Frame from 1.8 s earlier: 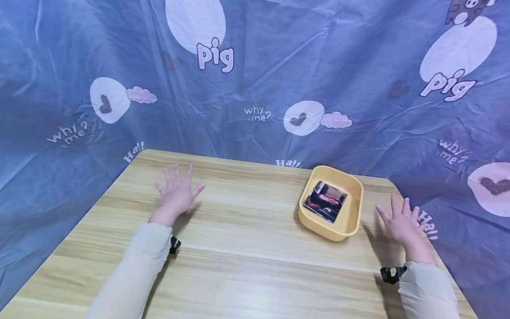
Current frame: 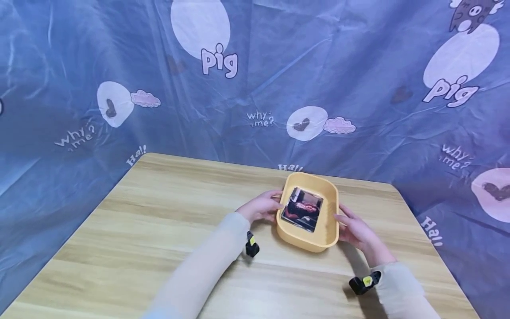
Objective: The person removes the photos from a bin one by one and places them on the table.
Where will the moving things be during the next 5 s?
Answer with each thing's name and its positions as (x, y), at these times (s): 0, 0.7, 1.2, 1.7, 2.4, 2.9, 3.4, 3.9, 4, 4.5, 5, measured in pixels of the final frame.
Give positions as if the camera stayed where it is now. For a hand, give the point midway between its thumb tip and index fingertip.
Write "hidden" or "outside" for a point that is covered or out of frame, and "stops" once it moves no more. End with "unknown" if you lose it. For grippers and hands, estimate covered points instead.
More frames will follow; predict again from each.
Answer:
yellow plastic bin: (308, 212) (268, 218) (263, 220) stops
color photo with red and black tones: (302, 209) (263, 215) (259, 217) (259, 216) (255, 217) (255, 215) (255, 212) (256, 208) (256, 207) (268, 185) (309, 183)
left hand: (289, 200) (246, 209) (239, 211) stops
right hand: (342, 210) (302, 213) (297, 202) (278, 212) (271, 217) (273, 213) (273, 209) (276, 207) (276, 206) (290, 190) (329, 188)

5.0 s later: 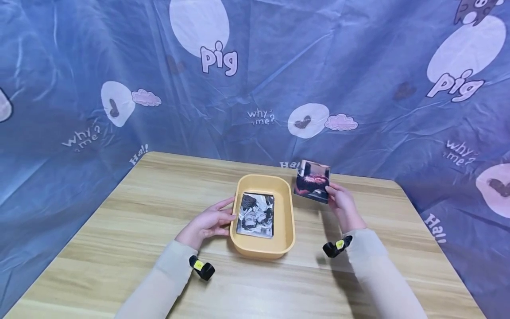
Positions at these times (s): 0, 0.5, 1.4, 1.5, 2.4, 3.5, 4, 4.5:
color photo with red and black tones: (312, 182) (308, 191) stops
light black-and-white photo: (256, 215) (256, 215) (256, 215) (256, 215) (255, 214) (256, 209) (260, 201) (291, 176)
right hand: (332, 186) (325, 194) (326, 181) (319, 180) (272, 206) (275, 203) (277, 198) (310, 176)

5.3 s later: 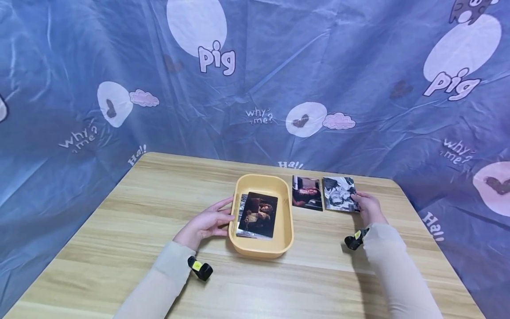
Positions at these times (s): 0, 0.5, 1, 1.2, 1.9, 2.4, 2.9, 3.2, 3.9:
right hand: (357, 195) (355, 197) (364, 192) (361, 186) (287, 189) (271, 209) (268, 216) (269, 213) (275, 207)

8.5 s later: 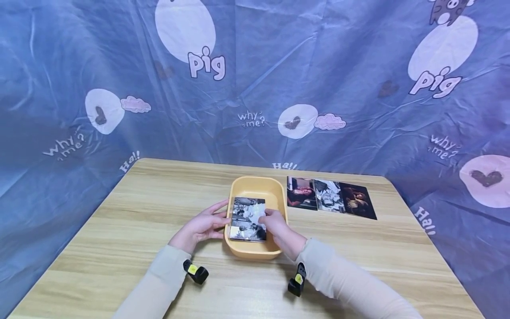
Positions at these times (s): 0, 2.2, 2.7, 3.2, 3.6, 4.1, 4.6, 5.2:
black-and-white photo with pale corner: (248, 219) hidden (383, 207) stops

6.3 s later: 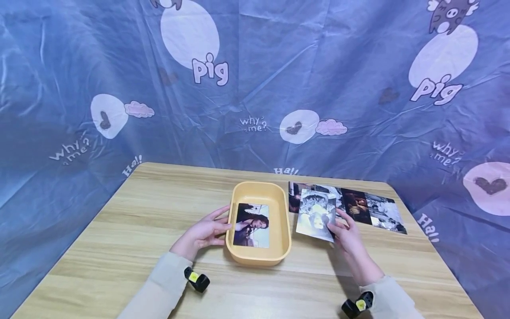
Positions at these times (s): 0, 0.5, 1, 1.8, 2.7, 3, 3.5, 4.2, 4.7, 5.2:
black-and-white portrait photo: (316, 215) (312, 227) stops
color photo of woman in purple: (252, 225) (252, 225) (252, 225) (252, 225) (250, 223) (250, 222) (252, 218) (270, 201) (324, 207) (349, 228)
right hand: (337, 219) (332, 228) (331, 227) (278, 207) (268, 220) (267, 217) (269, 215) (291, 203) (346, 211) (368, 233)

